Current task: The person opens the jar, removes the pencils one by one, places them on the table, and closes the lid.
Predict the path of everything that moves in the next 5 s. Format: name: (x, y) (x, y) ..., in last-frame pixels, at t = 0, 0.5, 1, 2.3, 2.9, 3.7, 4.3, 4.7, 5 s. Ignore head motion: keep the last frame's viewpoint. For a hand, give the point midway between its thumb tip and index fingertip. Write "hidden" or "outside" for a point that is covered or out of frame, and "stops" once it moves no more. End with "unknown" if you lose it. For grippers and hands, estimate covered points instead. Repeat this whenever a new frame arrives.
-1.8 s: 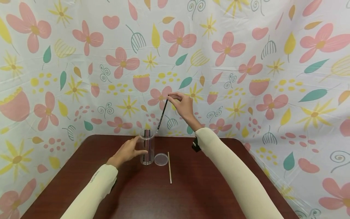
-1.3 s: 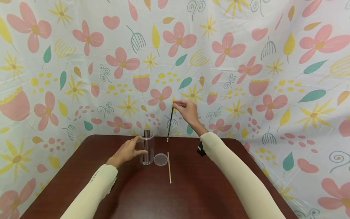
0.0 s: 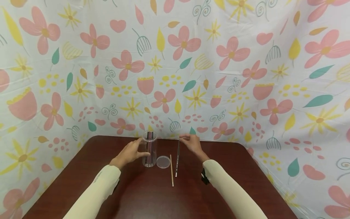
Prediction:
dark green pencil: (178, 158) (176, 163) (174, 169) stops
right hand: (185, 138) (183, 144) (179, 150) (177, 154) (178, 152) (174, 139) (164, 129) (158, 128) (155, 130)

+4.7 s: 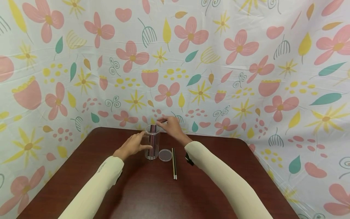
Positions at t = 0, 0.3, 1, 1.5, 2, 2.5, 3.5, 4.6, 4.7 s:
black pencil: hidden hidden hidden hidden (152, 142) (153, 137) (161, 120) (179, 116) (179, 119)
right hand: (162, 122) (159, 125) (157, 126) (157, 128) (157, 126) (161, 118) (172, 104) (192, 99) (192, 101)

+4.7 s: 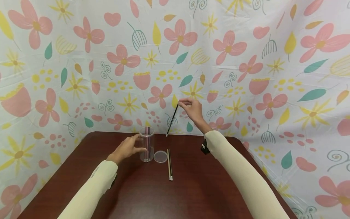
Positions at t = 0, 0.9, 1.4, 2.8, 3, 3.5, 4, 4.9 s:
black pencil: (172, 120) (176, 146) (175, 155) (172, 164) stops
right hand: (184, 102) (183, 127) (182, 136) (175, 149) (175, 149) (175, 149) (176, 148) (172, 133)

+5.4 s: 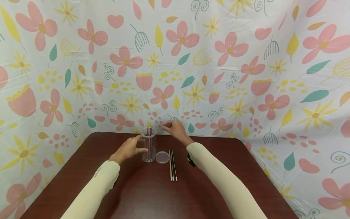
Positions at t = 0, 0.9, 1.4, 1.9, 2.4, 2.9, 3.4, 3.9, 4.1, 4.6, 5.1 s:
dark blue pencil: hidden hidden hidden hidden (151, 144) (152, 141) (153, 136) (156, 128) (156, 125) (160, 117) (170, 116)
right hand: (168, 127) (156, 128) (155, 130) (154, 131) (155, 129) (158, 123) (160, 118) (164, 110) (165, 106) (172, 98) (181, 98)

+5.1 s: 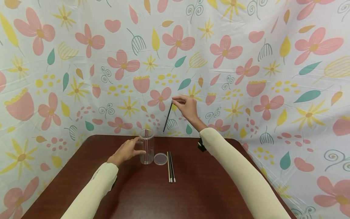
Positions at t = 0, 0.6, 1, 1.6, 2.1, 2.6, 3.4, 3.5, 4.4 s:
dark blue pencil: (167, 117) (178, 134) (179, 148) (178, 155) (175, 160) (174, 165) stops
right hand: (178, 99) (186, 116) (186, 128) (184, 136) (182, 142) (178, 148) (176, 151) stops

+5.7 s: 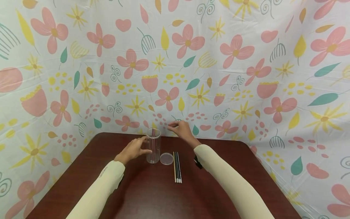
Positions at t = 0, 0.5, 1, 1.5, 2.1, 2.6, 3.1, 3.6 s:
red pencil: (154, 145) (154, 145) (154, 145) (153, 146) (153, 146) (154, 144) (155, 138) (156, 135)
right hand: (173, 127) (164, 126) (158, 130) (158, 131) (158, 131) (160, 126) (163, 121) (166, 117)

